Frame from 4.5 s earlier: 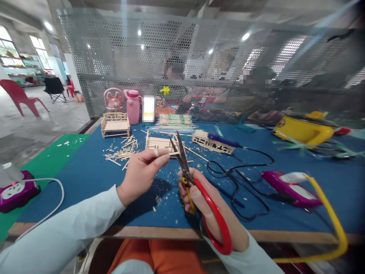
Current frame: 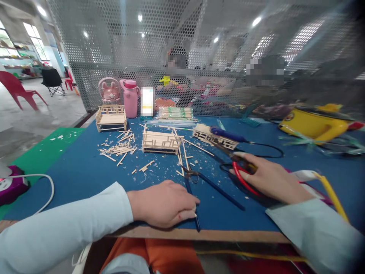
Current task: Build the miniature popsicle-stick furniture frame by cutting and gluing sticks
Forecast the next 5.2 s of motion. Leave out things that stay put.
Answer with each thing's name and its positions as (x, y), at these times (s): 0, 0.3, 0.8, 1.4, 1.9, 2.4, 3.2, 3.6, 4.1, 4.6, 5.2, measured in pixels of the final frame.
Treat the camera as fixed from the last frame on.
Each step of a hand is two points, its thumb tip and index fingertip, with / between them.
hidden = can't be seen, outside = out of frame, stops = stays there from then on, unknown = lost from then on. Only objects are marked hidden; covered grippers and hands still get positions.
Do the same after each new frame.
scissors with red and yellow handles: (235, 161) (218, 163) (213, 160) (221, 161) (229, 162) (229, 162) (229, 162) (229, 162) (229, 162) (217, 159) (235, 152)
short wooden stick: (195, 214) (201, 206) (197, 200) (144, 131) (144, 130) (145, 130) (145, 130) (145, 130) (159, 151) (181, 155) (169, 154)
left hand: (195, 214)/(191, 217) (202, 209)/(196, 211) (198, 200)/(195, 202) (147, 139)/(146, 148) (148, 145)/(144, 121) (152, 139)/(144, 121) (152, 140)/(146, 123) (145, 138)/(140, 121) (161, 154)/(158, 164) (183, 160)/(174, 170) (173, 150)/(174, 152)
right hand: (229, 170)/(230, 159) (212, 167)/(213, 162) (220, 164)/(213, 158) (156, 138)/(157, 141) (151, 137)/(149, 138) (163, 137)/(154, 121) (153, 137)/(149, 136) (154, 134)/(152, 136) (183, 146)/(177, 139) (221, 166)/(220, 163) (234, 165)/(227, 151)

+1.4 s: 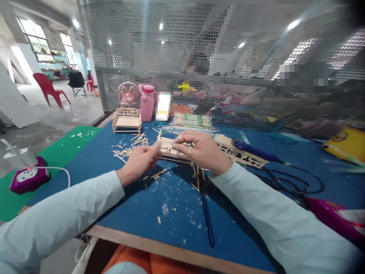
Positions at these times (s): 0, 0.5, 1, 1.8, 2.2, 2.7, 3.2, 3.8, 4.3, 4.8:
scissors with red and yellow handles: (245, 180) (256, 183) (256, 183) (256, 183) (256, 183) (256, 183) (239, 177) (266, 172) (225, 153) (228, 161)
short wooden stick: (159, 137) (158, 136) (159, 136) (160, 136) (160, 136) (174, 160) (199, 168) (186, 165) (187, 161) (193, 165)
left hand: (162, 146)/(160, 155) (161, 152)/(159, 127) (166, 146)/(160, 126) (166, 147)/(161, 128) (160, 144)/(156, 126) (176, 163)/(171, 173) (201, 173)/(189, 184) (192, 163)/(191, 164) (193, 163)/(193, 165) (190, 165)/(182, 178)
right hand: (171, 146)/(173, 150) (165, 144)/(164, 144) (179, 145)/(171, 127) (168, 144)/(163, 143) (169, 142)/(167, 143) (202, 159)/(195, 150) (245, 186)/(243, 182) (264, 189)/(254, 170) (197, 159)/(198, 149) (198, 163)/(207, 150)

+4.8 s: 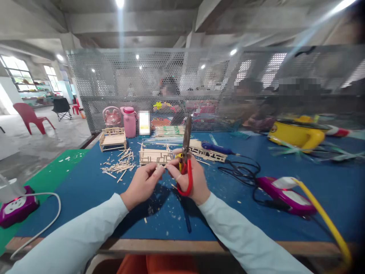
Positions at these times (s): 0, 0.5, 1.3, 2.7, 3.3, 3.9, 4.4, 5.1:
scissors with red and yellow handles: (185, 158) (162, 174) (166, 176) (169, 173) (180, 164) (206, 174) (213, 176) (222, 177)
short wooden stick: (165, 166) (154, 154) (158, 157) (160, 162) (165, 165) (160, 169) (148, 155) (140, 150)
left hand: (163, 166)/(160, 179) (151, 152)/(152, 165) (155, 158)/(155, 169) (158, 161)/(154, 172) (163, 165)/(163, 168) (166, 174)/(165, 176) (151, 161)/(153, 160) (142, 161)/(141, 142)
right hand: (167, 164)/(173, 153) (155, 179)/(150, 171) (158, 180)/(151, 169) (161, 173)/(158, 165) (167, 164)/(168, 159) (203, 173)/(200, 167) (148, 154)/(148, 156) (145, 152)/(146, 154)

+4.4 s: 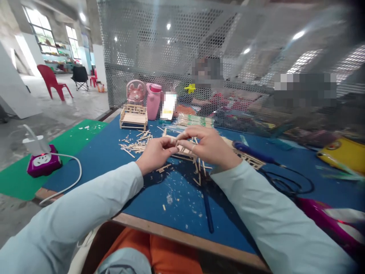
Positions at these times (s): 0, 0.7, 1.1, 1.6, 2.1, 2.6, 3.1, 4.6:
scissors with red and yellow handles: (246, 182) (258, 186) stops
short wooden stick: (176, 143) (165, 135) (165, 132) (166, 133) (165, 133) (165, 133) (165, 133) (212, 138)
left hand: (179, 150)/(180, 150) (164, 147)/(166, 126) (170, 144)/(169, 124) (169, 143)/(168, 126) (168, 147)/(169, 126) (169, 145)/(169, 126) (169, 144)/(169, 126) (172, 149)/(170, 153)
right hand: (178, 141)/(177, 144) (171, 139)/(171, 141) (176, 139)/(170, 133) (177, 141)/(172, 134) (168, 139)/(166, 131) (167, 140)/(167, 130) (170, 140)/(166, 128) (213, 138)/(218, 139)

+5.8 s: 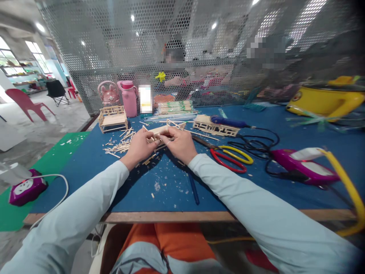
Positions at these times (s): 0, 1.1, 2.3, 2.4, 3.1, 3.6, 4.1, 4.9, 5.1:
scissors with red and yellow handles: (216, 150) (216, 150) (216, 150) (216, 150) (216, 150) (216, 150) (216, 150) (216, 150) (208, 142)
short wooden stick: (157, 135) (159, 134) (159, 135) (159, 135) (158, 135) (157, 135) (159, 139) (161, 145) (164, 148)
left hand: (158, 140)/(156, 143) (157, 139)/(156, 143) (158, 140)/(154, 144) (158, 140)/(154, 144) (158, 141)/(154, 145) (158, 141)/(154, 145) (158, 144)/(155, 136) (170, 151)/(170, 149) (171, 151)/(168, 152)
right hand: (159, 136)/(157, 137) (159, 134)/(158, 133) (168, 132)/(161, 128) (164, 134)/(160, 132) (160, 133)/(158, 134) (162, 135)/(162, 133) (165, 131)/(165, 134) (164, 144)/(163, 149) (199, 143)/(197, 139)

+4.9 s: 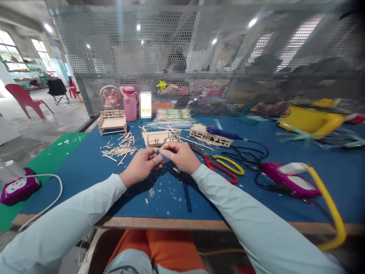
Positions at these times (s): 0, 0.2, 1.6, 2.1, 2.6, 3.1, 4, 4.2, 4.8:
scissors with red and yellow handles: (210, 160) (202, 151) (162, 163) (166, 166) (168, 168) (170, 168) (173, 165) (173, 166) (176, 169)
short wooden stick: (158, 151) (160, 154) (158, 142) (160, 145) (159, 145) (162, 147) hidden hidden (165, 152)
left hand: (166, 158)/(166, 155) (167, 157)/(164, 158) (161, 145)/(155, 144) (164, 148)/(157, 147) (158, 144)/(156, 160) (162, 146)/(160, 163) (164, 150)/(161, 166) stops
right hand: (160, 151)/(160, 154) (194, 151)/(193, 147) (166, 162)/(157, 166) (159, 169)/(157, 169) (165, 175)/(162, 166) (167, 174)/(161, 164) (172, 175)/(166, 156) (172, 176)/(165, 157) (174, 175)/(165, 166)

